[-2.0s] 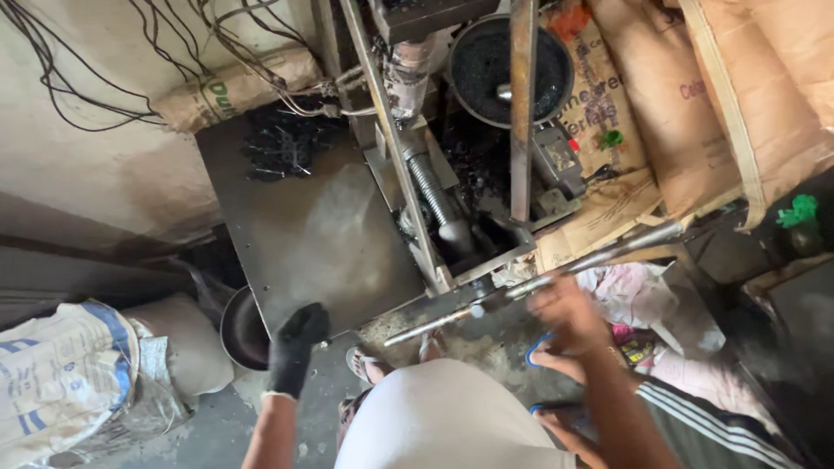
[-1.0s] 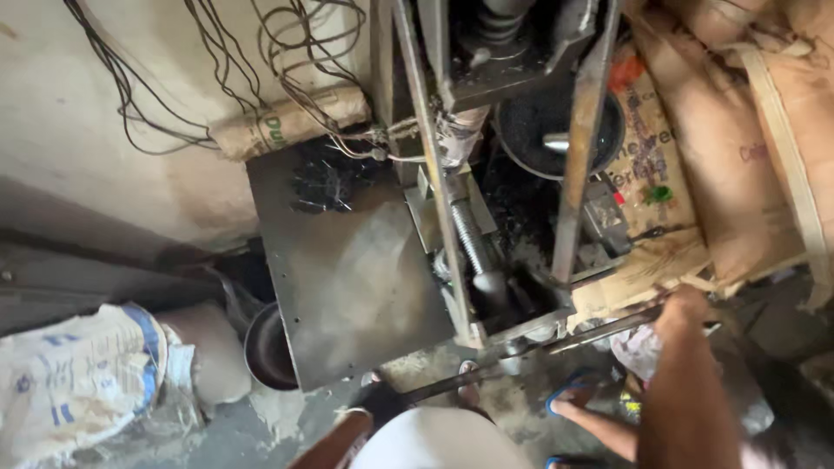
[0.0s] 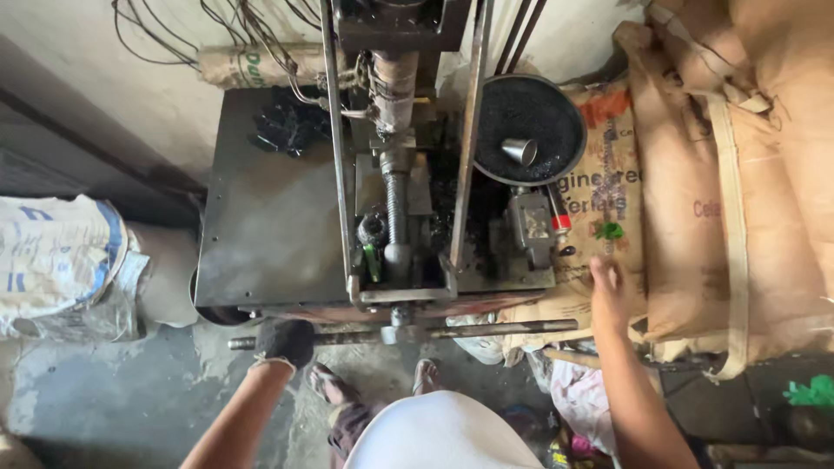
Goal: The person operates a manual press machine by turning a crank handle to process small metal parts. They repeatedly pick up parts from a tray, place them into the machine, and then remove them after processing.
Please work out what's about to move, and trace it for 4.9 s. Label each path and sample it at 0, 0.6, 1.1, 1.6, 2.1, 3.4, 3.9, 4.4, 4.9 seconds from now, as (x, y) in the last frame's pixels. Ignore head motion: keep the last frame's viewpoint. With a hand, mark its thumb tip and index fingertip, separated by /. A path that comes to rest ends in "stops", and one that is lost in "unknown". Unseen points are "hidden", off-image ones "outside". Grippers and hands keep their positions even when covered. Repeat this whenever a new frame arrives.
long steel crank handle: (404, 334) (401, 337) (406, 342) (406, 341) (404, 341) (406, 339) (408, 329) (415, 319) (409, 318)
switch lever with red tip: (562, 221) (543, 202) (542, 201) (543, 200) (545, 199) (555, 198) (560, 197) (571, 214) (567, 212)
left hand: (308, 337)/(305, 339) (304, 344)/(302, 344) (318, 355)/(308, 358) (319, 353)/(309, 355) (320, 353)/(307, 357) (323, 347)/(311, 350) (320, 337)/(313, 338) (325, 332)/(320, 328) (299, 325)/(293, 320)
right hand: (593, 263)/(594, 260) (536, 201)/(539, 195) (539, 204)/(539, 190) (539, 202)/(541, 188) (540, 202)/(543, 190) (552, 194)/(549, 183) (557, 196)/(553, 191) (572, 247)/(572, 235) (574, 250)/(571, 233)

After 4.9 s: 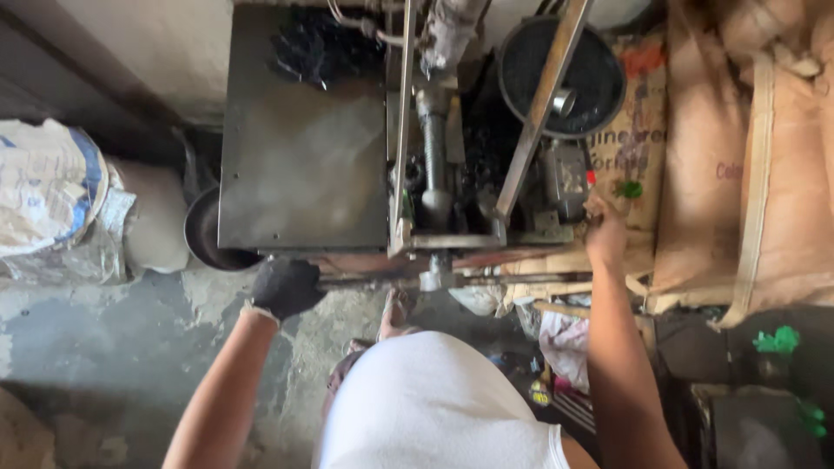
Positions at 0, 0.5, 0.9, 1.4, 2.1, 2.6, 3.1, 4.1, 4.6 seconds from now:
long steel crank handle: (439, 279) (436, 296) (437, 295) (452, 282) (460, 277) (465, 282) (458, 276) (428, 254) (428, 254)
steel mold half with pins: (434, 83) (434, 83) (434, 83) (434, 83) (434, 83) (434, 83) (434, 83) (436, 79) (344, 103)
steel mold half with cavities: (434, 90) (434, 90) (434, 90) (434, 90) (434, 90) (434, 90) (434, 90) (446, 91) (350, 122)
left hand: (324, 284)/(316, 279) (321, 283)/(311, 280) (316, 288)/(309, 280) (321, 286)/(310, 282) (363, 282)/(366, 270) (303, 226)/(310, 220) (307, 233)/(314, 225) (421, 71)/(397, 49) (337, 119)/(323, 85)
right hand: (598, 214)/(597, 197) (489, 87)/(486, 80) (488, 52)/(488, 44) (660, 167)/(676, 161) (666, 271)/(615, 273) (367, 263)/(367, 259) (633, 242)/(632, 244) (468, 92)/(464, 103) (461, 131)/(463, 123)

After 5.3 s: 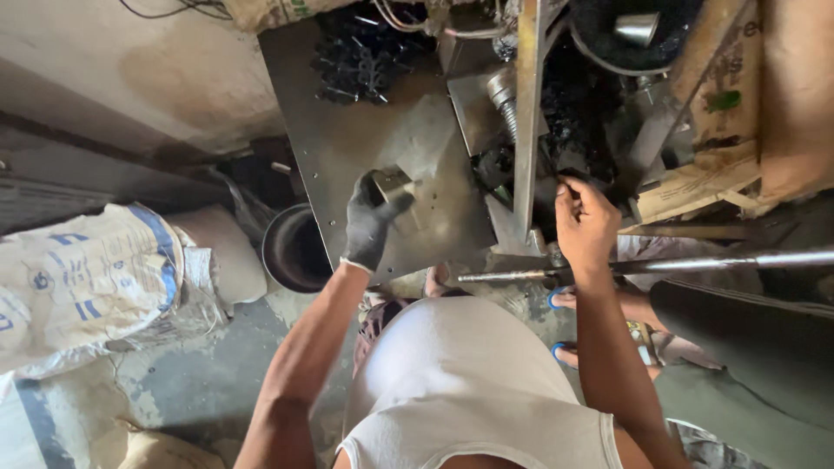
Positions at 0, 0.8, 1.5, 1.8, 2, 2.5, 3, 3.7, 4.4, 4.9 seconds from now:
steel mold half with pins: (390, 184) (433, 203) (374, 229) (370, 225) (373, 229) (375, 231) (367, 228) (395, 190) (476, 61) (473, 60)
steel mold half with cavities: (397, 190) (442, 209) (417, 197) (417, 197) (417, 197) (419, 201) (390, 225) (406, 198) (479, 73) (477, 72)
small black molded part: hidden hidden (418, 196) (416, 177) (399, 85) hidden hidden hidden hidden hidden
left hand: (412, 203)/(388, 169) (444, 225)/(446, 159) (391, 260)/(340, 205) (392, 266)/(333, 208) (391, 267)/(335, 210) (393, 262)/(340, 209) (386, 260)/(351, 204) (415, 206)/(385, 182) (477, 89)/(444, 43) (472, 80)/(462, 75)
right hand: (561, 188)/(565, 180) (566, 184)/(569, 177) (433, 188)/(443, 179) (428, 162)/(432, 162) (419, 88)/(422, 88) (449, 210)/(416, 171) (422, 246)/(385, 198) (539, 224)/(549, 207) (564, 191)/(570, 183) (563, 190)/(569, 192)

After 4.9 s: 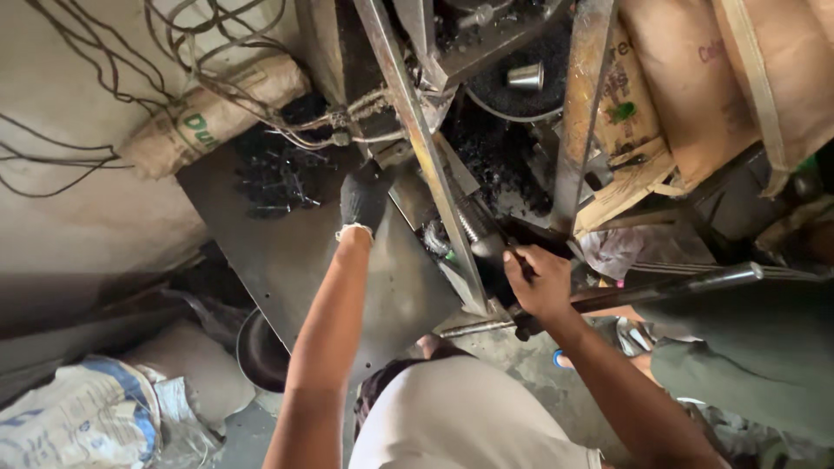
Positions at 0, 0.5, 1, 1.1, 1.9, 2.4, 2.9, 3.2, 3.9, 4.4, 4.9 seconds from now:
long steel crank handle: (528, 322) (528, 322) (543, 323) (533, 322) (537, 316) (535, 313) (504, 320) (521, 311) (499, 316) (490, 316) (508, 318)
steel mold half with pins: (391, 152) (417, 140) (405, 151) stops
steel mold half with cavities: (397, 160) (424, 145) (410, 157) stops
switch lever with red tip: hidden hidden (592, 127) (592, 127) (592, 127) (592, 127) (592, 127) (592, 127) (595, 138) (549, 128) (553, 131)
left hand: (395, 169)/(386, 164) (406, 158)/(401, 156) (367, 330)/(361, 312) (356, 358)/(349, 339) (402, 368)/(400, 346) (457, 365)/(445, 359) (413, 384)/(400, 392) (435, 404)/(419, 404) (454, 372)/(450, 373) (449, 373)/(442, 371) (478, 371)/(464, 378)
right hand: (506, 252)/(512, 251) (510, 248)/(512, 242) (614, 328)/(621, 301) (605, 306)/(615, 281) (694, 265)/(693, 255) (699, 215)/(699, 203) (632, 205)/(623, 206) (630, 200)/(615, 202) (615, 156)/(615, 143) (564, 134)/(560, 127) (563, 134)/(558, 131)

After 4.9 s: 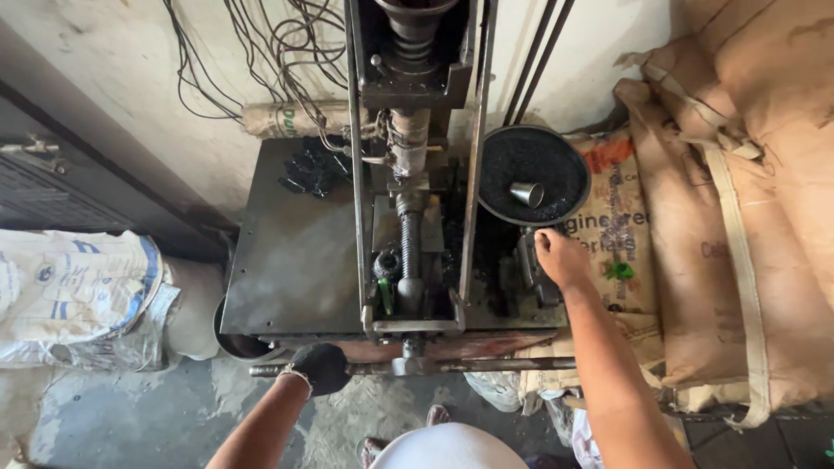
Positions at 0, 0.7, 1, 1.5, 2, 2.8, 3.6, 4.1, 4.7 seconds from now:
long steel crank handle: (412, 365) (416, 367) (419, 367) (420, 370) (420, 370) (422, 372) (430, 346) (432, 344) (434, 362)
switch lever with red tip: (543, 240) (545, 239) (548, 239) (548, 239) (548, 239) (556, 231) (571, 259) (571, 248) (571, 248)
left hand: (347, 373)/(336, 373) (346, 373)/(336, 373) (348, 373)/(336, 373) (349, 368)/(335, 371) (349, 368)/(335, 372) (347, 370)/(336, 370) (347, 356)/(341, 355) (338, 357)/(325, 353) (302, 350)/(294, 347)
right hand: (537, 237)/(538, 234) (538, 236)/(539, 233) (539, 236)/(540, 233) (540, 236)/(542, 230) (541, 235)/(541, 228) (556, 228)/(553, 220) (564, 277)/(568, 274) (577, 281)/(582, 279) (551, 244)/(561, 249)

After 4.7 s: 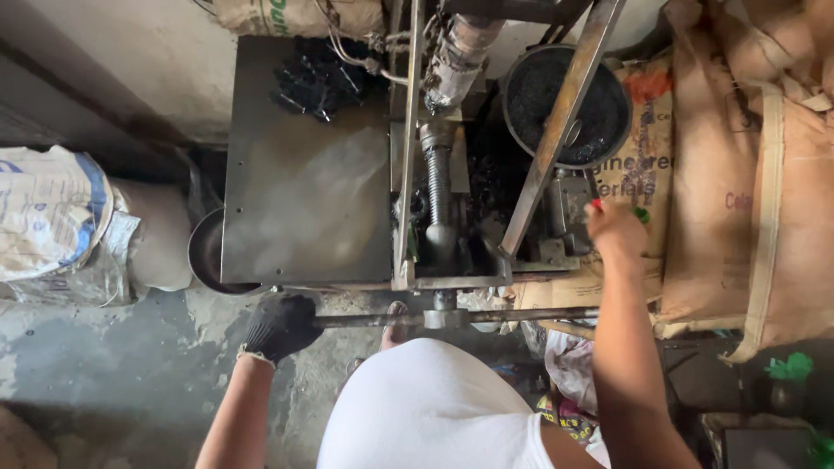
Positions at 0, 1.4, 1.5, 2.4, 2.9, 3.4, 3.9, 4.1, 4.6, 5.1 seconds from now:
long steel crank handle: (444, 318) (469, 316) (473, 319) (477, 312) (476, 315) (442, 314) stops
steel mold half with pins: (439, 116) (439, 116) (439, 116) (439, 116) (439, 116) (439, 116) (442, 117) (434, 120) (343, 159) (307, 204)
steel mold half with cavities: (439, 122) (439, 122) (439, 122) (439, 122) (439, 122) (439, 122) (449, 125) (441, 128) (345, 167) (315, 204)
left hand: (318, 322)/(307, 318) (329, 320)/(314, 321) (327, 322)/(315, 323) (314, 254)/(323, 246) (313, 262)/(321, 255) (333, 234)/(342, 228) (424, 109)/(401, 81) (428, 113)/(407, 93) (334, 171)/(321, 138) (321, 229)/(290, 173)
right hand: (586, 205)/(593, 209) (640, 268)/(643, 268) (643, 286)/(641, 287) (351, 304)/(353, 295) (617, 295)/(620, 294) (626, 279)/(645, 271) (476, 124)/(476, 128) (474, 132)/(470, 135) (466, 213)/(469, 200) (458, 222)/(463, 218)

